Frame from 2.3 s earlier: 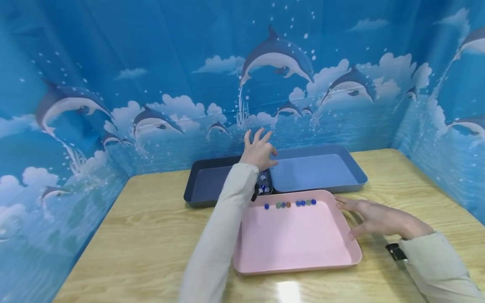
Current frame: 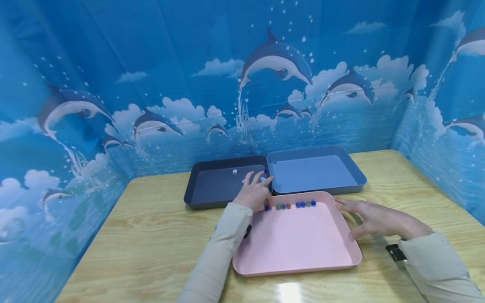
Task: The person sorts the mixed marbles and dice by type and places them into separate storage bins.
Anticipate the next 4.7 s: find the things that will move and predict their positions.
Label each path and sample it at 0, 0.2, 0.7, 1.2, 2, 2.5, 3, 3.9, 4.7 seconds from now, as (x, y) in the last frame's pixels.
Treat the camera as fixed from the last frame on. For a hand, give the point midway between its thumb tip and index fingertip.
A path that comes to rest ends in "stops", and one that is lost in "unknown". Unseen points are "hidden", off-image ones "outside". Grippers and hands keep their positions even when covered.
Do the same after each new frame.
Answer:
dark blue marble: (267, 208) (268, 208) (271, 202) (275, 185) (278, 169) (278, 169) (280, 168) (275, 180) (275, 180)
left hand: (268, 208) (268, 210) (271, 204) (275, 187) (277, 170) (278, 171) (280, 170) (280, 169) (280, 185)

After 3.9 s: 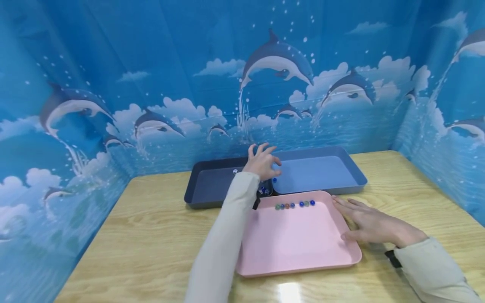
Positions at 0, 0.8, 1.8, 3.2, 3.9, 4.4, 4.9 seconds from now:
green marble: (277, 207) (277, 207) hidden (278, 208) (286, 193) (285, 173) (282, 162)
left hand: (281, 169) (280, 185) (281, 207) (274, 209) (285, 195) (286, 173) (283, 163)

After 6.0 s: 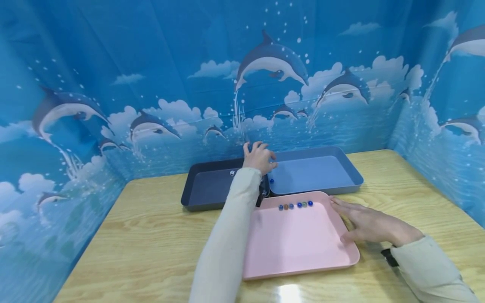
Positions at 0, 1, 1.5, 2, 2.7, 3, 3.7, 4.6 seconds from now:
light blue marble: (280, 207) (280, 207) (280, 207) (280, 207) (280, 208) (281, 208) (285, 199) (280, 182)
left hand: (276, 162) (284, 189) (284, 205) (281, 207) (281, 209) (282, 209) (285, 200) (280, 183)

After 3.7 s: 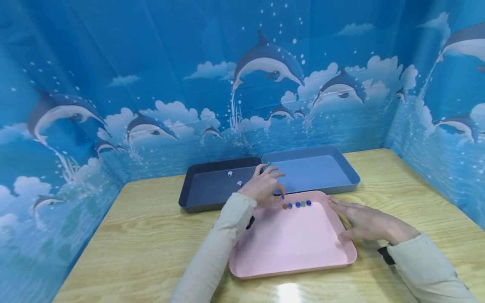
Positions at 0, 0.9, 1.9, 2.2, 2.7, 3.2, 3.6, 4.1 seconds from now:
light blue marble: (283, 199) (277, 182) (272, 173) (273, 175) hidden hidden hidden hidden
left hand: (283, 199) (278, 183) (273, 172) (273, 168) (271, 168) (271, 174) (276, 182) (286, 191)

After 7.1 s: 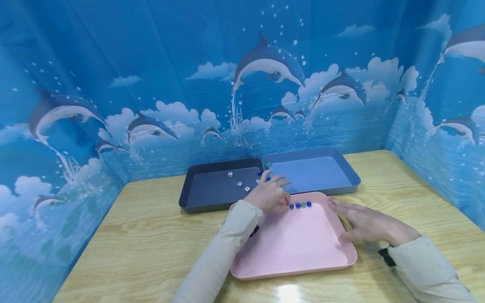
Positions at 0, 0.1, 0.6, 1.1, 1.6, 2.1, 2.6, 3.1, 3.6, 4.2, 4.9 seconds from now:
orange marble: (288, 205) (288, 203) (283, 191) (275, 174) (273, 169) stops
left hand: (288, 207) (288, 205) (283, 193) (276, 176) (272, 170) (271, 163) (270, 165) (273, 168) (281, 180) (292, 200) (293, 206)

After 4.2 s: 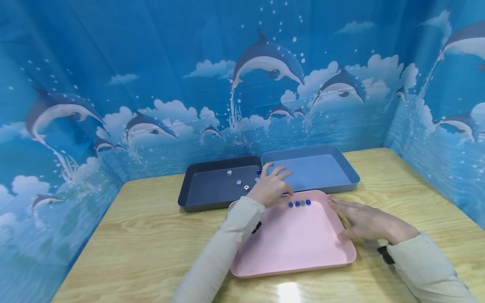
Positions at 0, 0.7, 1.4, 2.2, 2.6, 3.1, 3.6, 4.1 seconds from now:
blue marble: (290, 205) (291, 204) (291, 204) (292, 195) (288, 189) (280, 179) (272, 171) (270, 167)
left hand: (292, 199) (292, 204) (293, 207) (293, 197) (289, 191) (281, 181) (273, 171) (272, 168)

